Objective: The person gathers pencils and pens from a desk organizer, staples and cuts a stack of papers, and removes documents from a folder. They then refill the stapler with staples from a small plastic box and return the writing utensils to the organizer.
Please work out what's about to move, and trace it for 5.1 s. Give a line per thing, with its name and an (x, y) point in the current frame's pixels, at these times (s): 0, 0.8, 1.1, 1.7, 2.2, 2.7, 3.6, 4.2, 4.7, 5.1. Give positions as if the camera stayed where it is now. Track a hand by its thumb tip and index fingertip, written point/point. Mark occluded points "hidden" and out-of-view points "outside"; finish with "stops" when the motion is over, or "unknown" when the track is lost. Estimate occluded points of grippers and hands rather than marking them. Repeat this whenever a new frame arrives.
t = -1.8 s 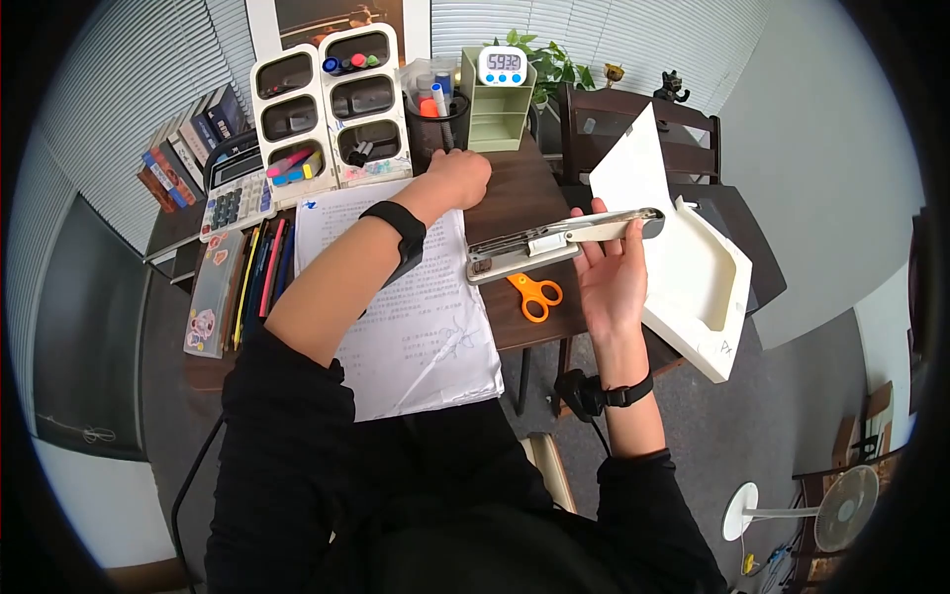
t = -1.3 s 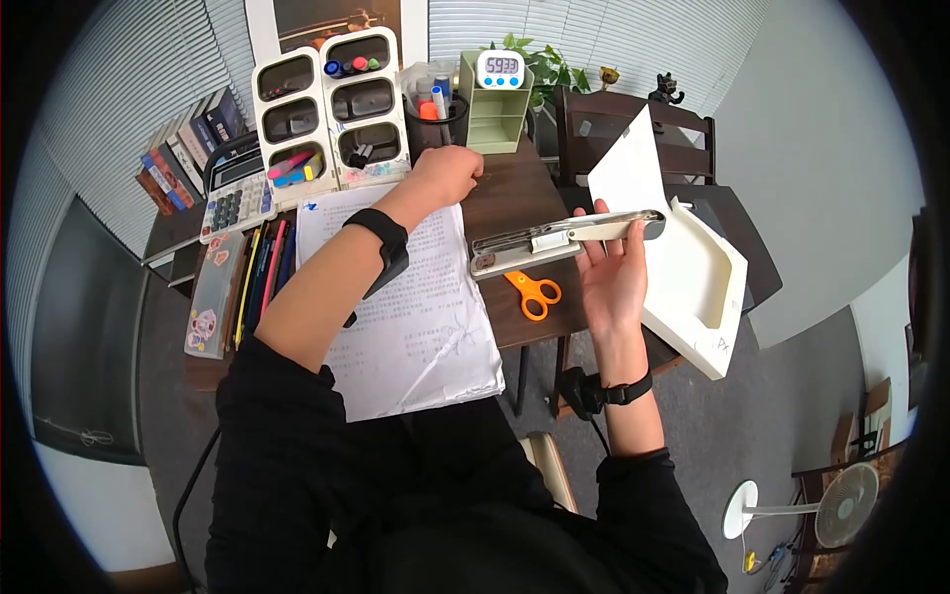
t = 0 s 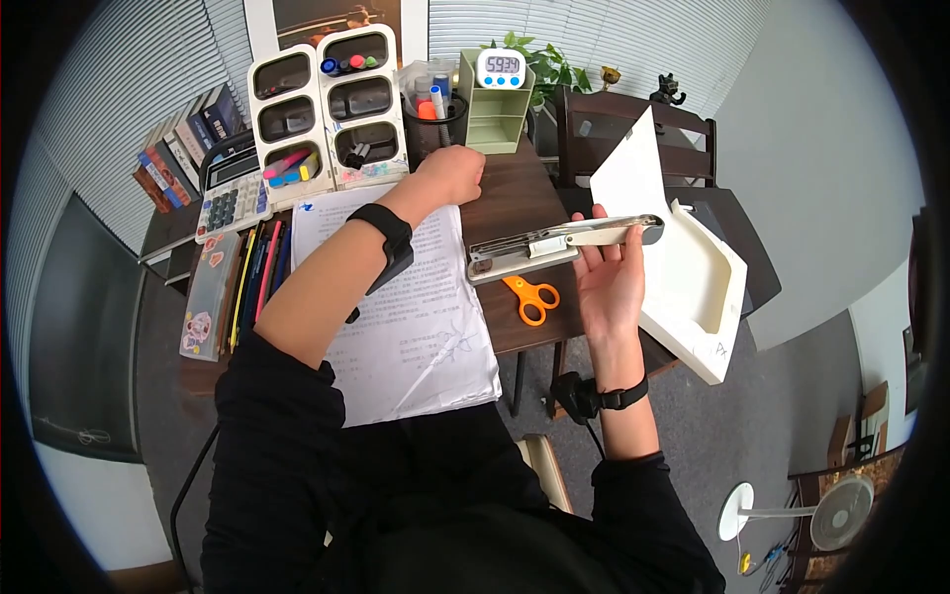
grey and white stapler: (561, 244) (543, 211) (452, 257) (450, 302) (387, 314) (392, 303) (392, 305) (394, 306) (340, 329) (340, 329)
orange scissors: (528, 296) (528, 296) (528, 296) (528, 296) (528, 296) (528, 296) (539, 280) (487, 225) (468, 232) (468, 232)
left hand: (469, 189)/(470, 183) (339, 239)/(358, 229) (341, 289)/(362, 282) (349, 283)/(363, 281) (354, 302)/(355, 302) (321, 309)/(321, 317) (323, 314)/(326, 321) (328, 314)/(332, 318) (332, 290)/(326, 281) (322, 301)/(323, 276)
right hand: (641, 228)/(613, 209) (661, 197)/(619, 165) (549, 209)/(516, 210) (474, 303)/(479, 249) (413, 291)/(420, 237) (460, 265)/(471, 230) (536, 290)/(535, 253) (474, 213)/(503, 204) (350, 292)/(351, 278) (350, 286)/(342, 285)

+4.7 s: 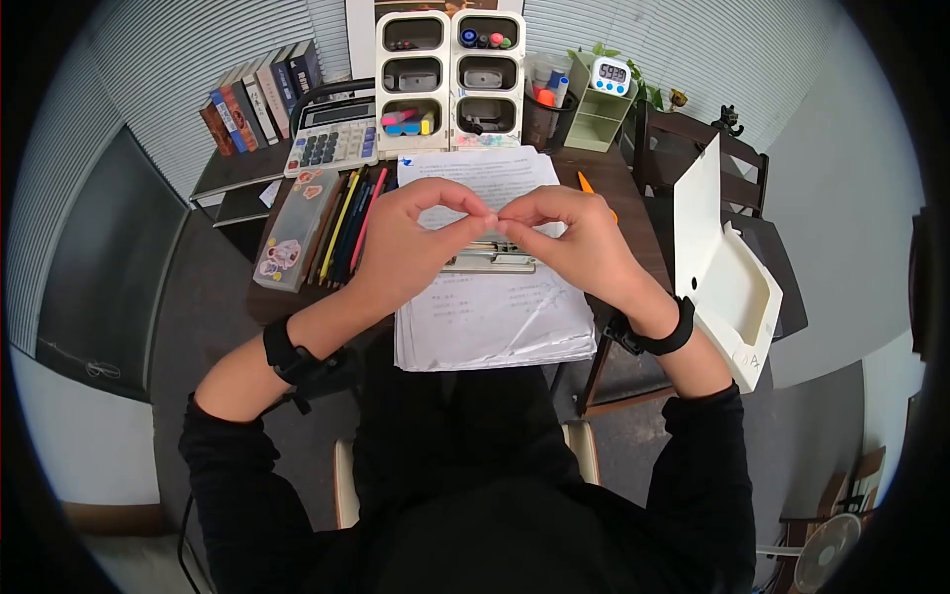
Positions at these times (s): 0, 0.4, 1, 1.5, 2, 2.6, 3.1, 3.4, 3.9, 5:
left hand: (486, 226)/(479, 217) (476, 232)/(480, 210) (482, 255)/(487, 227) (431, 233)/(430, 214) (441, 255)/(440, 238) (443, 255)/(437, 238) (443, 255)/(438, 237) (441, 256)/(437, 240) (446, 260)/(444, 236) (448, 270)/(441, 247)
right hand: (506, 230)/(503, 219) (508, 223)/(495, 222) (500, 236)/(488, 239) (510, 258)/(507, 222) (510, 259)/(506, 242) stops

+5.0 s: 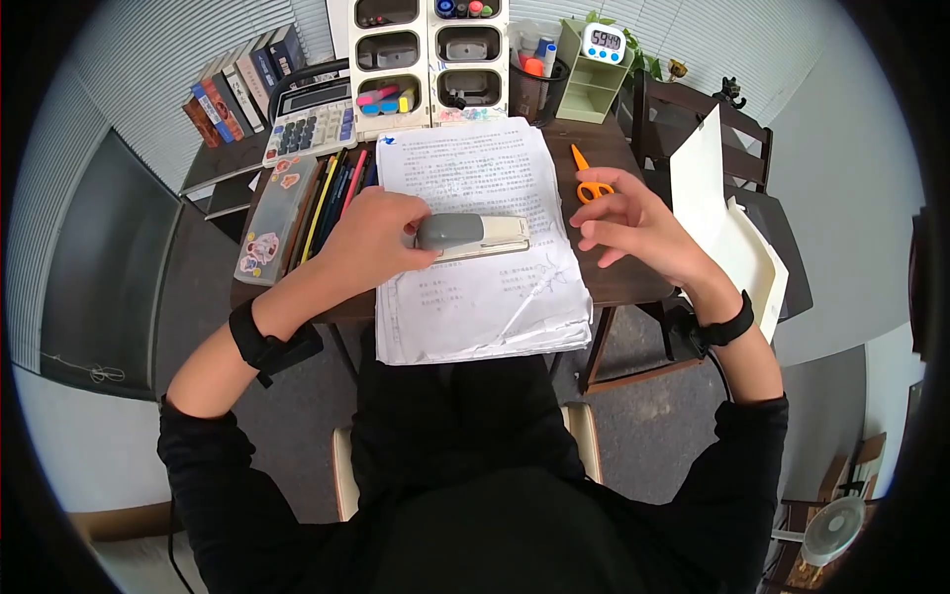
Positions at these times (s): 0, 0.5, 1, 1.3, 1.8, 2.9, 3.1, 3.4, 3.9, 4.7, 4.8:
grey and white stapler: (472, 235) (456, 232) (532, 177) (533, 170) (488, 251) (506, 258) (509, 246) (552, 193) (575, 202) (550, 218) (544, 214)
left hand: (430, 257)/(421, 233) (426, 258)/(416, 234) (429, 235)/(417, 213) (438, 220)/(429, 199) (477, 181)/(465, 155) (434, 198)/(480, 151) (430, 206)/(470, 157) (445, 211)/(449, 171) (432, 233)/(434, 226) (456, 210)/(455, 210) (451, 206)/(449, 203)
right hand: (585, 226)/(580, 182) (466, 256)/(455, 209) (599, 147)/(580, 119) (596, 168)/(596, 111) (504, 346)/(461, 364) (525, 347)/(505, 365) (532, 346)/(511, 361) (610, 233)/(646, 169) (666, 177)/(652, 160) (636, 180)/(618, 174) (629, 178)/(611, 173)

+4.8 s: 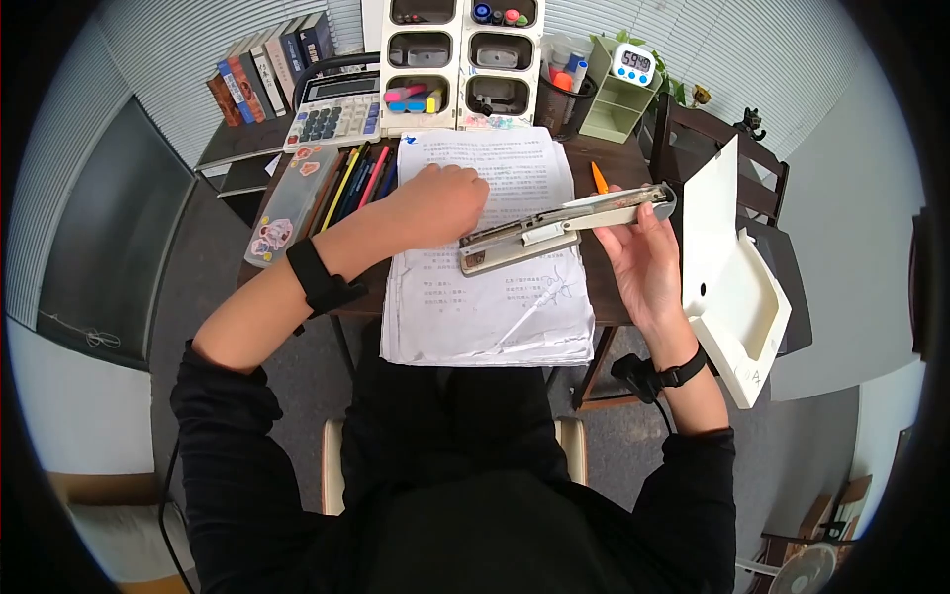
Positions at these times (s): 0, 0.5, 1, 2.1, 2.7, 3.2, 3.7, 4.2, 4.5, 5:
grey and white stapler: (560, 229) (550, 237) (557, 235) (541, 270) (540, 272) (544, 276) (546, 277) (547, 277) (548, 258) (552, 231)
small strip of staples: hidden (442, 187) (449, 194) (449, 209) (446, 212) (445, 215) (444, 216) (448, 218) hidden hidden
left hand: (468, 211)/(466, 208) (455, 203)/(444, 193) (443, 208)/(456, 193) (443, 213)/(442, 205) (442, 217)/(437, 204) (438, 219)/(435, 206) (436, 224)/(433, 209) (441, 221)/(439, 211) (449, 240)/(459, 217) (466, 236)/(470, 215)
right hand: (646, 202)/(629, 195) (626, 225)/(627, 212) (624, 247)/(641, 230) (563, 312)/(603, 297) (558, 316)/(596, 300) (557, 319)/(594, 305) unknown

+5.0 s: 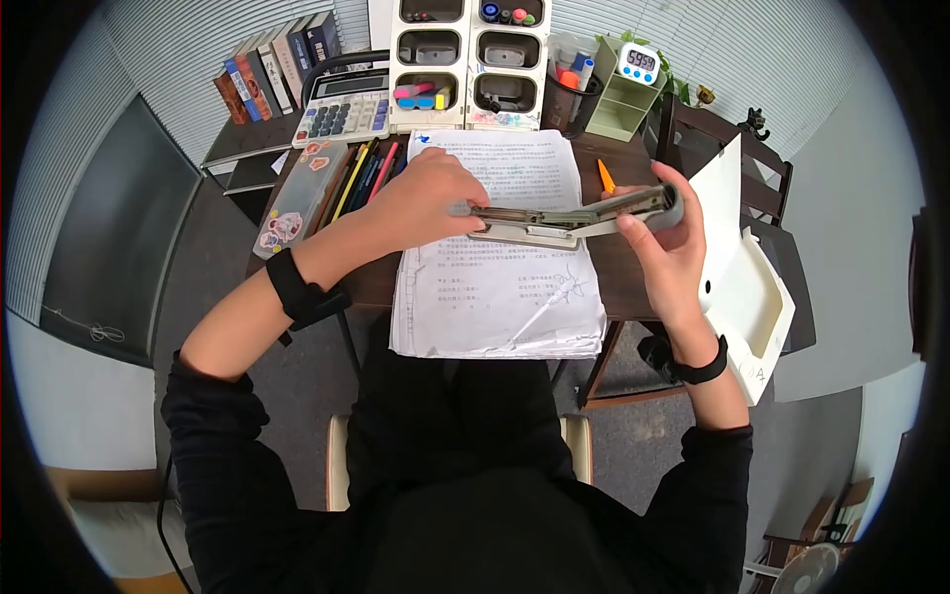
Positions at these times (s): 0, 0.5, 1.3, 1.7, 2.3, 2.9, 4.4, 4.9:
grey and white stapler: (561, 224) (538, 226) (509, 213) (506, 215) (506, 222) (509, 222) (621, 251) (621, 251)
stack of printed papers: (496, 247) (496, 247) (496, 247) (496, 247) (495, 250) (502, 246) (505, 137) (507, 133)
left hand: (476, 230)/(480, 209) (483, 232)/(488, 214) (484, 239)/(482, 204) (484, 238)/(494, 182) (437, 220)/(401, 163) (466, 198)/(454, 176) (414, 116)/(405, 74) (436, 130)/(439, 103)
right hand: (619, 219)/(649, 164) (558, 222)/(566, 165) (505, 232)/(495, 185) (509, 237)/(491, 185) (526, 250)/(494, 187) (529, 251)/(495, 185) (590, 138)/(589, 105) (571, 150)/(570, 111)

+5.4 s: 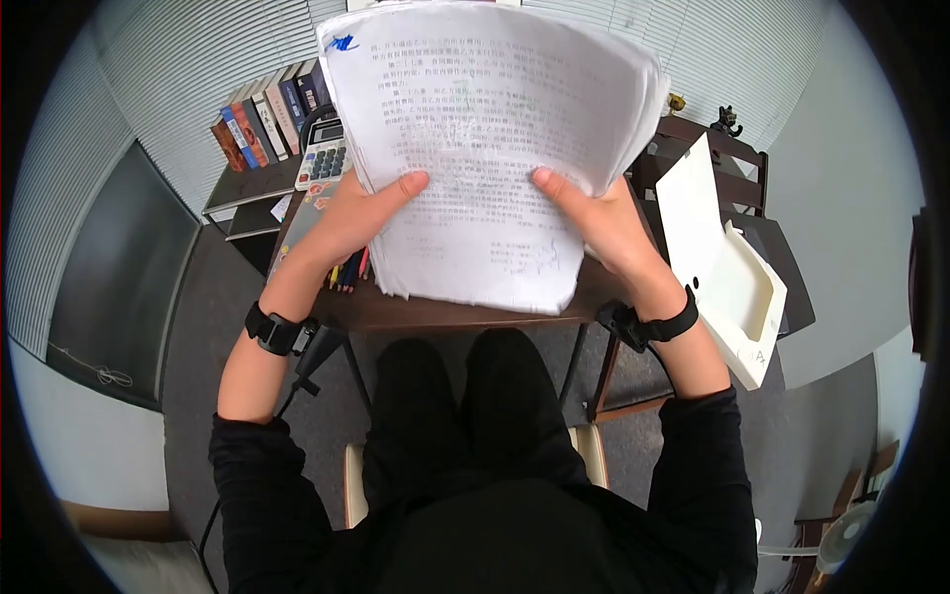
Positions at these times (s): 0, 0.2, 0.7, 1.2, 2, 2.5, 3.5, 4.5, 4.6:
grey and white stapler: hidden hidden hidden hidden (582, 226) (592, 253) (489, 227) (481, 225) (480, 224)
stack of printed papers: (482, 166) (484, 193) (498, 216) (560, 225) (709, 203) (719, 209) (588, 279) (580, 293) (579, 292)
left hand: (425, 175)/(419, 151) (430, 179)/(430, 162) (452, 198)/(455, 187) (476, 193)/(487, 204) (648, 280)/(670, 242) (595, 267)/(604, 232) (485, 239)/(496, 212) (491, 242)/(500, 213) (494, 236)/(500, 211)
right hand: (534, 176)/(535, 156) (546, 188)/(531, 171) (549, 234)/(537, 205) (613, 239)/(606, 218) (744, 233)/(731, 221) (748, 241)/(737, 232) (635, 287)/(623, 265) (629, 305)/(620, 281) (628, 300)/(616, 276)

